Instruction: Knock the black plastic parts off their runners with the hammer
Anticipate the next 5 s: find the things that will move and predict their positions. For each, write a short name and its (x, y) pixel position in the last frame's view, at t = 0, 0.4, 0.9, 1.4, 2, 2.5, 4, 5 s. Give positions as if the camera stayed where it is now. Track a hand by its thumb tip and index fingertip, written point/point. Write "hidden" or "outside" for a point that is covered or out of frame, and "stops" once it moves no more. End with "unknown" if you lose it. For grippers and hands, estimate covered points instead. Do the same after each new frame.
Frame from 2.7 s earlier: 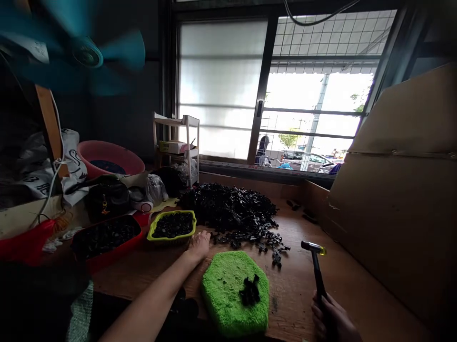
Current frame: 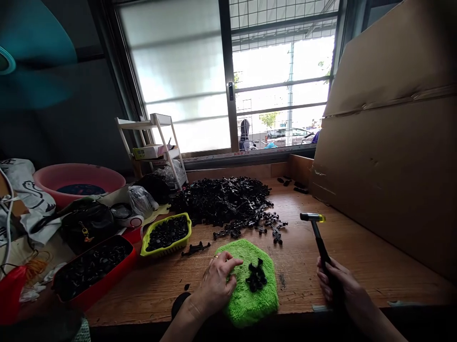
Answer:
left hand: (231, 277)/(244, 264) (228, 285)/(236, 284) (238, 292)/(245, 295) (221, 275)/(227, 275) (226, 284)/(233, 277) (226, 285)/(232, 278) outside/(299, 322) (238, 274)/(245, 275)

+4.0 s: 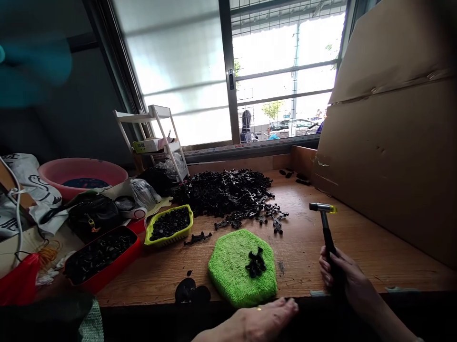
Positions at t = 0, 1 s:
left hand: (281, 338)/(296, 305) (238, 261)/(244, 262)

